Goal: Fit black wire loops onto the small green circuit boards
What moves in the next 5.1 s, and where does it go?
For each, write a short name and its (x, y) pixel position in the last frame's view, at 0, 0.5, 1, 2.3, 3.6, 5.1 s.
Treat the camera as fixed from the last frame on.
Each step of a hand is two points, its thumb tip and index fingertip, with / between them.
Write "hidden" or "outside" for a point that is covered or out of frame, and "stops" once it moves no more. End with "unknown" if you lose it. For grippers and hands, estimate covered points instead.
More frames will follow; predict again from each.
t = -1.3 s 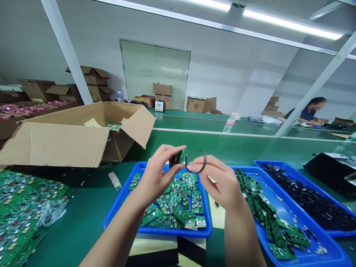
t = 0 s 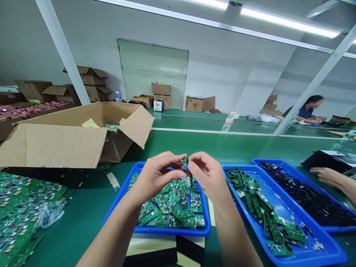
small green circuit board: (183, 163) (181, 159) (185, 164) (175, 158) (182, 163) (190, 165)
thin black strip: (191, 178) (187, 175) (187, 159) (193, 156) (203, 181) (195, 143)
left hand: (187, 174)/(190, 159) (184, 168)/(188, 156) (186, 171)/(191, 165) (178, 165)/(183, 152) (178, 170)/(188, 159) (193, 172)/(197, 170)
right hand: (188, 163)/(189, 160) (186, 163)/(182, 163) (194, 159)/(189, 164) (191, 168)/(185, 165) (186, 170)/(186, 181) (193, 161)/(192, 143)

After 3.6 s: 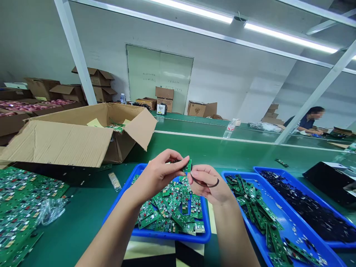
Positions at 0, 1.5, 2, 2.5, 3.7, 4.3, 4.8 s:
small green circuit board: (187, 166) (194, 169) hidden hidden hidden hidden hidden
thin black strip: (208, 185) (200, 147) (234, 167) (237, 156) (194, 192) (191, 194) (186, 199)
small green circuit board: hidden hidden hidden hidden (181, 204) (170, 200) (172, 202)
left hand: (182, 173)/(193, 162) (197, 176)/(201, 174) (169, 183)/(173, 166) (146, 221)/(148, 213) (182, 208)/(184, 202) (179, 193)/(175, 193) (186, 203)/(182, 210)
right hand: (191, 173)/(190, 184) (197, 165)/(197, 147) (238, 179)/(234, 168) (238, 164)/(238, 156) (186, 201)/(192, 196) (192, 204)/(192, 196) (192, 207)/(183, 198)

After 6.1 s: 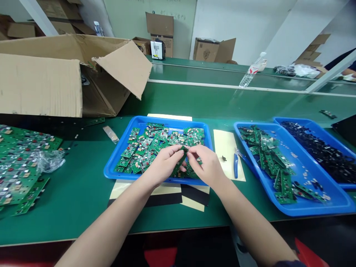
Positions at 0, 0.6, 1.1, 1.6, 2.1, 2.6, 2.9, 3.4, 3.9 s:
thin black strip: (186, 150) (186, 150) (187, 151) (188, 149) (187, 147) (190, 150) (198, 140) (197, 146) (190, 160)
small green circuit board: (181, 158) (183, 161) (184, 161) (182, 157) (181, 153) (185, 159) (178, 150) (182, 152) (183, 152)
left hand: (187, 153)/(191, 157) (187, 154)/(198, 154) (188, 155)/(197, 157) (185, 147)/(191, 153) (183, 146)/(189, 142) (190, 152)/(194, 158) (187, 151)/(191, 142) (187, 155)/(190, 145) (180, 152)/(189, 145)
right hand: (190, 154)/(186, 158) (191, 155)/(189, 160) (191, 156)/(191, 162) (188, 154)/(192, 143) (191, 152)/(190, 156) (196, 147)/(193, 150) (206, 143)/(204, 136) (194, 153)/(191, 156) (188, 157)/(188, 163)

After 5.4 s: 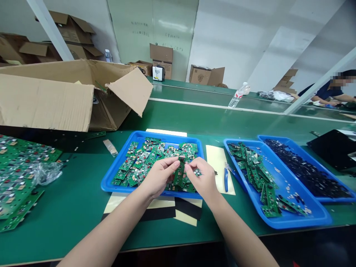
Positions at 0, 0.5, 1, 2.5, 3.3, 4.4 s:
thin black strip: (183, 159) (183, 158) (188, 161) (187, 173) (190, 157) (199, 148)
small green circuit board: (179, 171) (179, 170) (184, 170) (182, 166) (177, 166) (190, 163)
left hand: (184, 162)/(185, 164) (184, 162)/(187, 161) (185, 168)/(189, 164) (178, 169)/(189, 158) (179, 162)/(184, 172) (189, 170)/(190, 159)
right hand: (188, 166)/(188, 174) (189, 162)/(187, 167) (193, 162)/(187, 155) (184, 169)/(189, 177) (187, 164)/(188, 161) (196, 157)/(196, 146)

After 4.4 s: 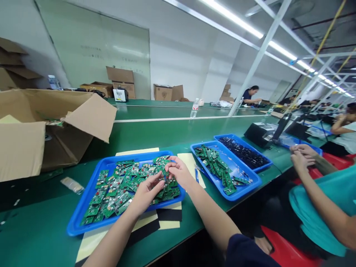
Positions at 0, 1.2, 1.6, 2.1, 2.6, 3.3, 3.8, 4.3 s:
thin black strip: (171, 161) (188, 174) (188, 176) hidden hidden hidden hidden hidden
left hand: (165, 182)/(165, 173) (163, 181)/(164, 176) (162, 182)/(164, 177) (161, 182)/(163, 178) (144, 171)/(147, 166) outside/(84, 252) outside/(91, 250) outside/(93, 248)
right hand: (170, 170)/(168, 160) (194, 172)/(191, 174) (190, 176)/(190, 180) (186, 176)/(188, 173) (191, 179)/(194, 183) (188, 177)/(187, 178) (92, 261)/(88, 261) outside/(94, 263)

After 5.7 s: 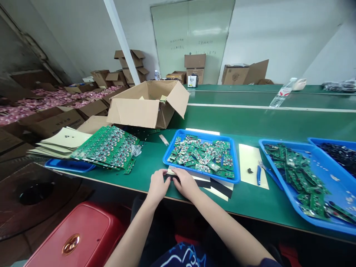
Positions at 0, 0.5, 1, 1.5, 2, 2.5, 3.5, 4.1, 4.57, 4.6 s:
thin black strip: hidden hidden hidden (226, 170) (258, 161) (227, 149) (220, 148) (215, 148) stops
small green circuit board: hidden hidden hidden hidden hidden (204, 152) (212, 156) stops
left hand: (169, 177)/(168, 173) (167, 175)/(167, 168) (169, 174)/(169, 170) (167, 176)/(171, 175) (179, 162)/(179, 158) (204, 155)/(204, 154) (216, 160)/(213, 160) (217, 156)/(216, 157) stops
right hand: (174, 179)/(170, 170) (174, 177)/(169, 172) (171, 174)/(169, 176) (236, 168)/(235, 169) (263, 146)/(266, 145) (225, 142)/(227, 141) (220, 150)/(221, 147) (218, 155)/(214, 142) stops

